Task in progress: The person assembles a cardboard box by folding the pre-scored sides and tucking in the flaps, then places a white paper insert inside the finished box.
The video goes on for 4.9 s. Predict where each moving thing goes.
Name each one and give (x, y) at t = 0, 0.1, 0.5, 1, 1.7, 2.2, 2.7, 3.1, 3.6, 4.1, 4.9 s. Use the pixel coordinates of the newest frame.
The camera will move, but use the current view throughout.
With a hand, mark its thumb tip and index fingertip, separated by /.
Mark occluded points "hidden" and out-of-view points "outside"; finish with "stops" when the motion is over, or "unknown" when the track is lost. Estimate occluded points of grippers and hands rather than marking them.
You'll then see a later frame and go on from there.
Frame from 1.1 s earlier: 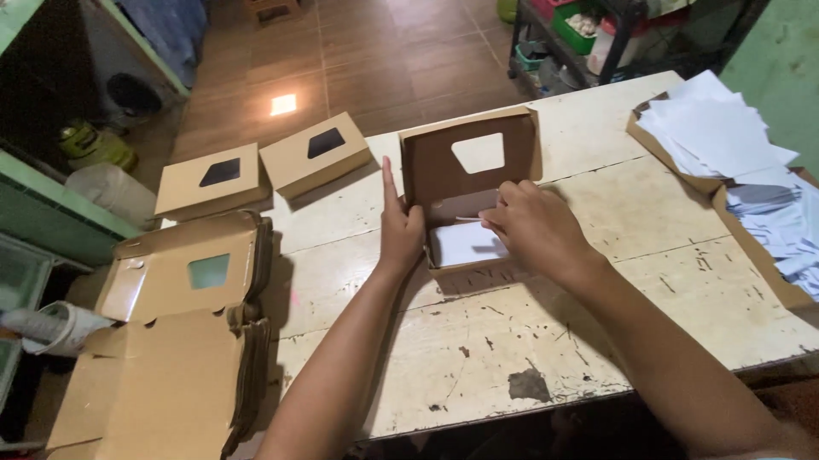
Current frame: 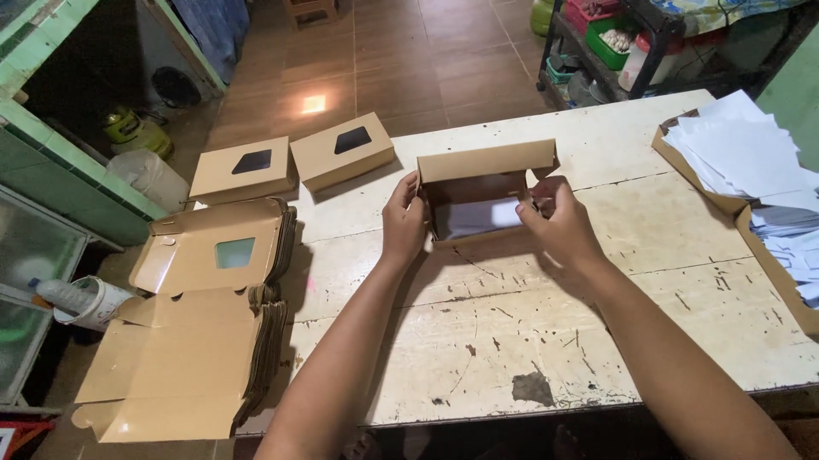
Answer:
brown cardboard box with window lid: (484, 195) (486, 198) (485, 196) (486, 195) (493, 192) (503, 192) (514, 192) (514, 195) (493, 207) (491, 224) (488, 227)
left hand: (420, 193)/(425, 168) (418, 202)/(427, 172) (418, 221)/(432, 184) (444, 235)/(451, 191) (448, 229)/(437, 167) (452, 216)/(454, 209) (456, 225)/(457, 220) (458, 216)/(438, 195) (446, 205)/(423, 156) (452, 219)/(442, 202) (433, 198)/(441, 198)
right hand: (517, 213)/(534, 198) (522, 211)/(545, 190) (526, 235)/(532, 169) (534, 225)/(535, 173) (510, 231)/(494, 187) (504, 230)/(496, 186) (487, 231)/(482, 196) (506, 204)/(510, 179) (533, 199)/(538, 161) (530, 214)/(526, 189) (539, 208)/(526, 172)

